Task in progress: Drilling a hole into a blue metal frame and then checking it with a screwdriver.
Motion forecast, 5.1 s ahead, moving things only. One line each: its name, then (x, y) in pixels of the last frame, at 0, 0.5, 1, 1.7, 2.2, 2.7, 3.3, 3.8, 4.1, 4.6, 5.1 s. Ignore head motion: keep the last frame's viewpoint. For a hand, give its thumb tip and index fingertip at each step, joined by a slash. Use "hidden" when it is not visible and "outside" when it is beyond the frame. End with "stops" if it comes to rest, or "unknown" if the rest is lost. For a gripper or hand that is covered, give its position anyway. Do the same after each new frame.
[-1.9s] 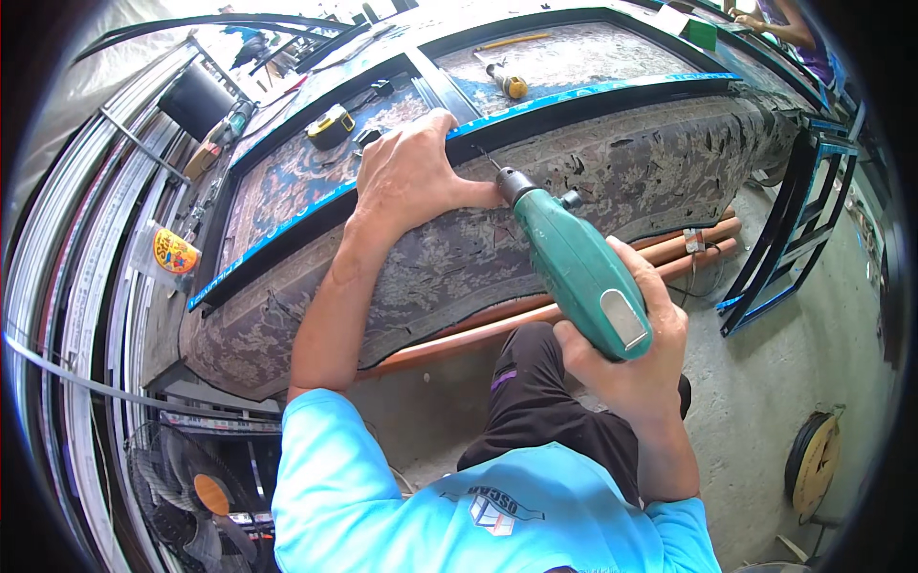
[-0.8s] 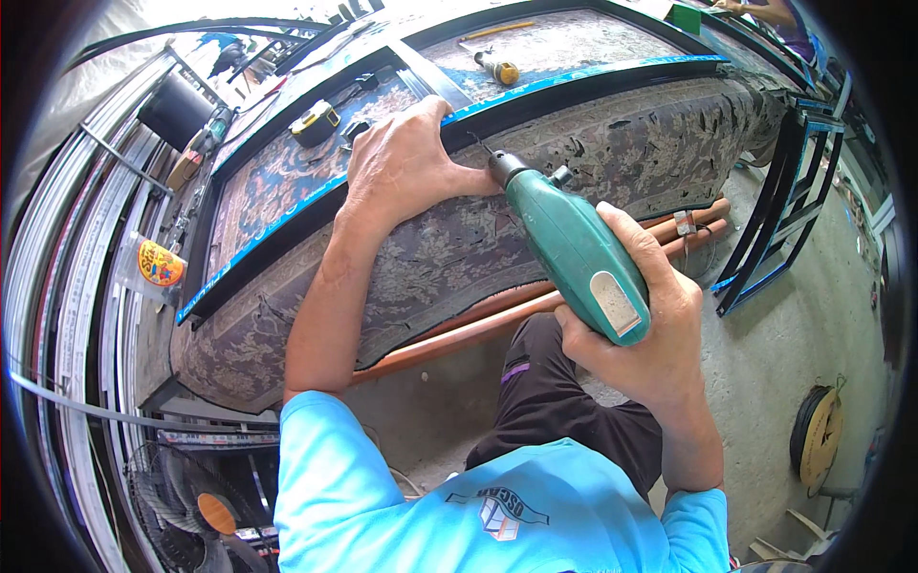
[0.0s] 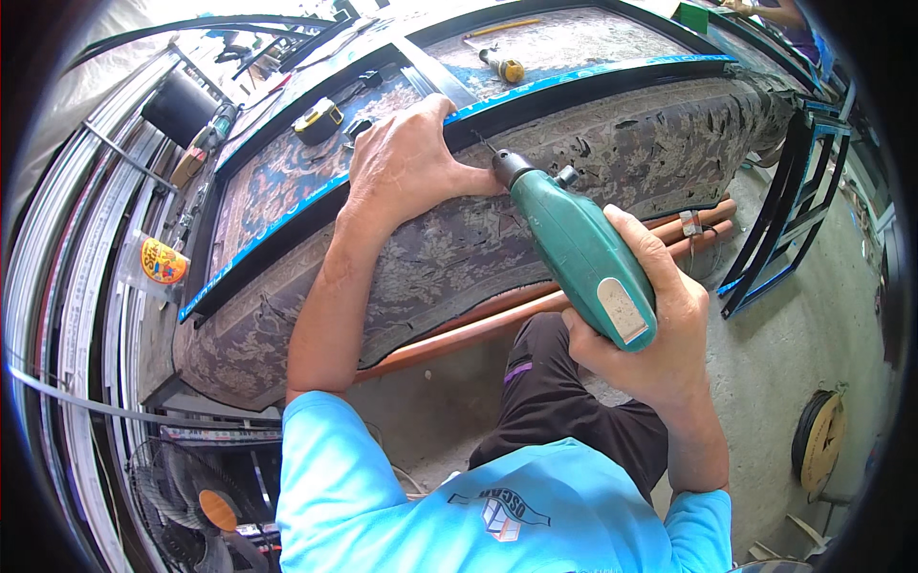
green electric drill: (578, 252) (574, 254) (563, 256) (563, 257) (562, 258) (559, 258) (555, 262) (554, 261) (566, 251) (563, 258) (556, 250)
left hand: (504, 188)/(442, 119) (497, 188)/(445, 118) (491, 188)/(443, 120) (490, 189)/(440, 125) (491, 191)/(440, 125) (490, 189)/(440, 120) (484, 189)/(440, 114) (484, 194)/(442, 113) (458, 141)/(433, 99) (481, 83)/(461, 100) (482, 83)/(464, 102)
right hand: (579, 307)/(614, 206) (584, 306)/(607, 199) (578, 310)/(599, 206) (577, 308)/(597, 207) (585, 309)/(600, 207) (585, 307)/(602, 211) (579, 304)/(602, 214) (577, 298)/(595, 213) (582, 297)/(602, 208) (579, 305)/(600, 210) (569, 292)/(598, 201)

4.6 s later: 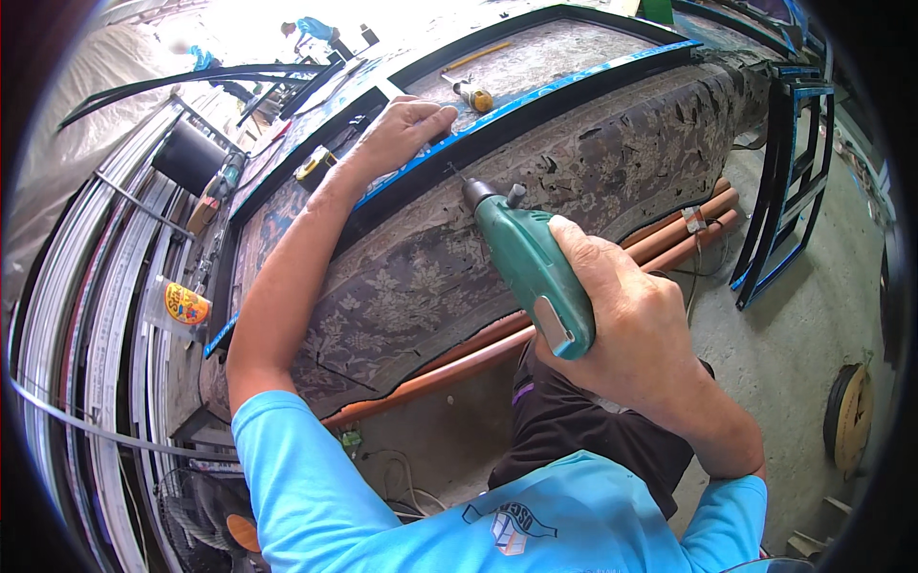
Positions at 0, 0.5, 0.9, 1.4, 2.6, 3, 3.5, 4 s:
green electric drill: (534, 272) (523, 266) (519, 263) (523, 267) (532, 30) (556, 47) stops
screwdriver with black and yellow handle: (472, 95) (472, 95) (472, 95) (472, 95) (472, 95) (472, 95) (478, 58) (739, 378)
left hand: (456, 117)/(442, 135) (456, 117)/(445, 137) (454, 116)/(443, 138) (453, 114)/(444, 135) (383, 89)/(377, 91) (305, 111)/(307, 122) (300, 134)/(304, 137) unknown
right hand: (558, 314)/(563, 222) (544, 303)/(556, 214) (557, 292)/(560, 211) (551, 306)/(553, 216) (532, 61)/(527, 16) (455, 115)/(471, 91) (480, 59)/(490, 52) (741, 393)/(742, 382)

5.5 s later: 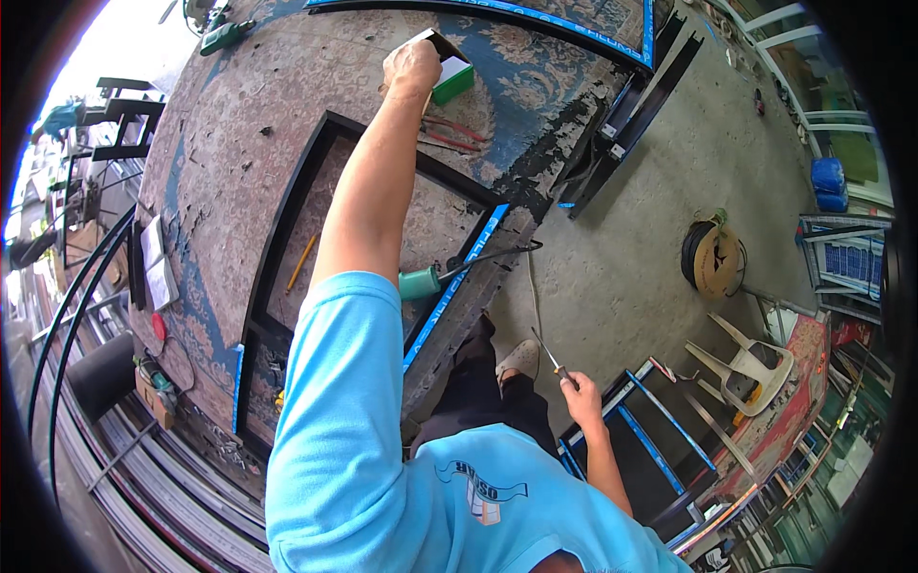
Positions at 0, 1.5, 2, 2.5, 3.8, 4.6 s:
screwdriver with black and yellow handle: (562, 372) (504, 437) (470, 436) (439, 438) (435, 434) (433, 433)
left hand: (441, 61)/(426, 58) (423, 418)/(426, 413) (392, 419)/(398, 414) (376, 401)/(381, 399) (374, 396)/(381, 401) (373, 393)/(378, 397)
right hand: (564, 380)/(567, 375) (515, 450)/(513, 434) (482, 447)/(478, 434) (448, 450)/(447, 438) stops

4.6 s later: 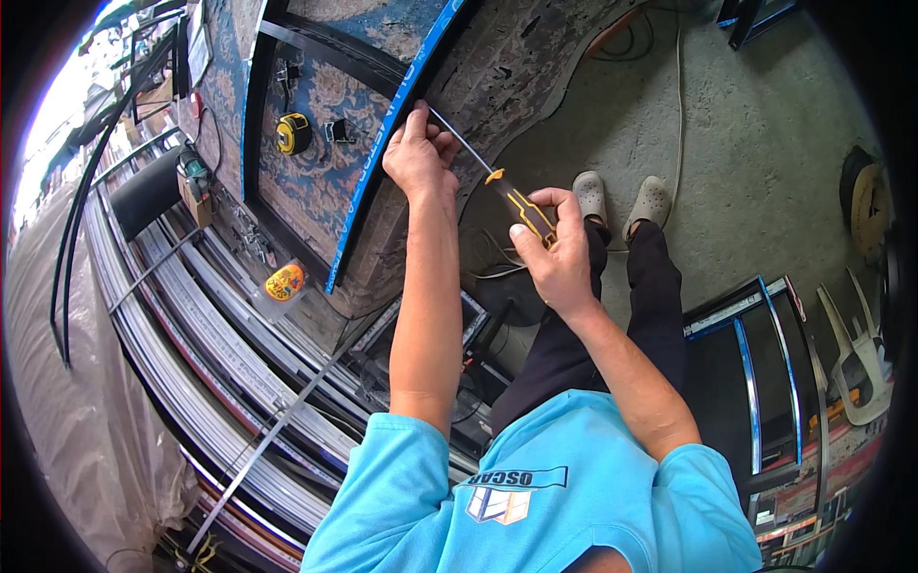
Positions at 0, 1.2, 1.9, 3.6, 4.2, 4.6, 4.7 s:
screwdriver with black and yellow handle: (505, 188) (516, 163) (520, 161) (514, 162) (513, 166) (506, 169) (510, 177)
left hand: (417, 105)/(425, 115) (429, 125)/(394, 75) (445, 122)/(402, 73) (433, 110)/(399, 76) (382, 81)/(361, 66) (348, 39)/(345, 51) (344, 39)/(341, 53)
right hand: (517, 227)/(527, 208) (540, 193)/(541, 167) (553, 188)/(552, 166) (532, 183)/(531, 165) (519, 195)/(522, 148) (516, 201)/(502, 158) (523, 201)/(511, 168)

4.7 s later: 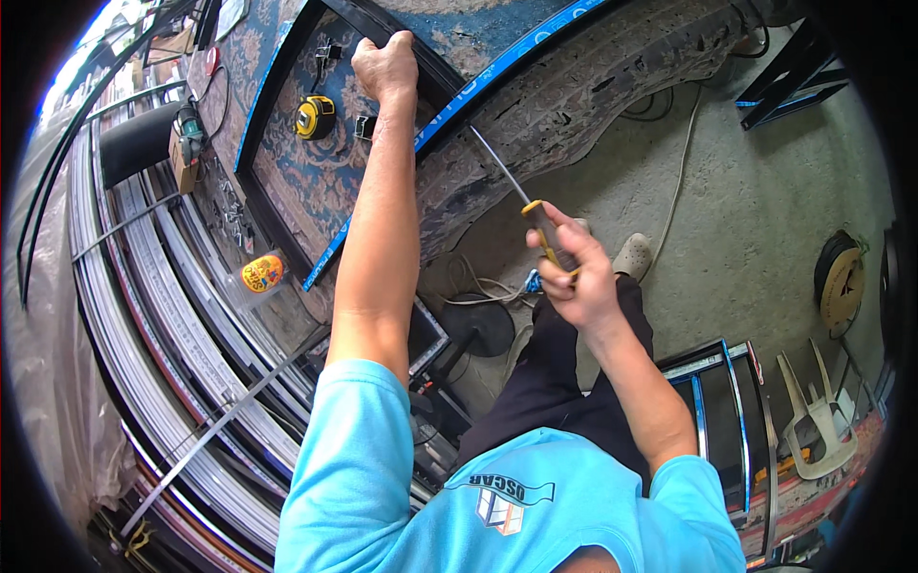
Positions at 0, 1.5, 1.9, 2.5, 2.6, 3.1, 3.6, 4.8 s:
right hand: (547, 243)/(539, 208) (544, 236)/(527, 216) (533, 239)/(531, 211) (556, 227)/(529, 210) (558, 226)/(534, 209) (539, 229)/(537, 204) (536, 239)/(534, 212) (549, 220)/(522, 217)

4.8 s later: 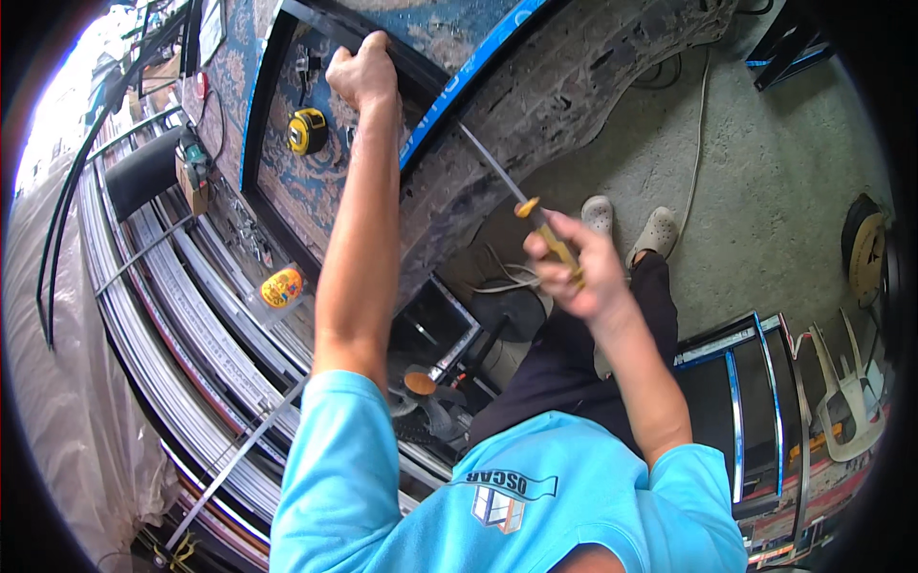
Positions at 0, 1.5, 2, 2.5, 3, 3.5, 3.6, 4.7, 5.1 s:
right hand: (560, 213)/(531, 214) (560, 225)/(528, 224) (550, 218)/(528, 211) (544, 235)/(531, 215) (556, 221)/(531, 208) (553, 215)/(527, 200) (561, 211)/(529, 206) (535, 231)/(543, 201) (541, 224)/(535, 201)

